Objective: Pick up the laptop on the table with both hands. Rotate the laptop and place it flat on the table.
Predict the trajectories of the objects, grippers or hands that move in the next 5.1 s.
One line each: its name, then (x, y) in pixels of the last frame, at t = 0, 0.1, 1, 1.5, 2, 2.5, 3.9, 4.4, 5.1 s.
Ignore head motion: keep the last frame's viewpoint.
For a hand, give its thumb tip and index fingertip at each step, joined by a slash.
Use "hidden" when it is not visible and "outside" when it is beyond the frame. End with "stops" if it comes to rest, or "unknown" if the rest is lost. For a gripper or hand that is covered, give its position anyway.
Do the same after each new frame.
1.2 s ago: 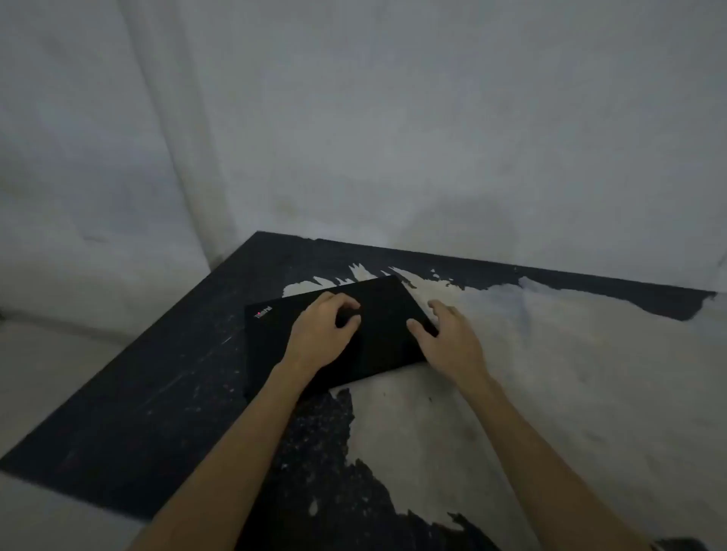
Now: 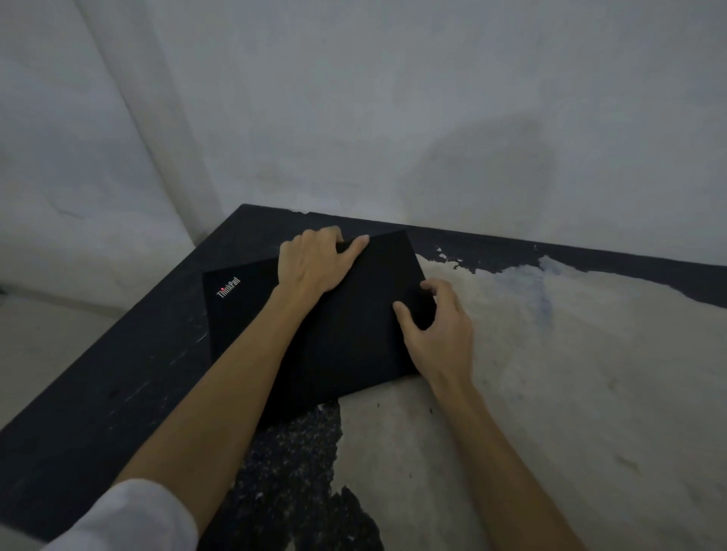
black ThinkPad laptop: (321, 327) (318, 332) (384, 300) (447, 333) (446, 348) (440, 270) (448, 312) stops
left hand: (365, 236)/(335, 247) (364, 237)/(335, 252) (327, 183)/(328, 229) (411, 185)/(400, 189) (449, 183)/(388, 221) (337, 163)/(326, 219) (369, 263)/(371, 283) (367, 270)/(366, 290) (398, 331)/(386, 289)
right hand: (398, 304)/(419, 285) (400, 301)/(418, 284) (459, 244)/(463, 234) (508, 228)/(492, 227) (489, 230)/(475, 234) (530, 224)/(595, 198) (521, 292)/(530, 291) (515, 296)/(531, 305) (517, 318)/(538, 298)

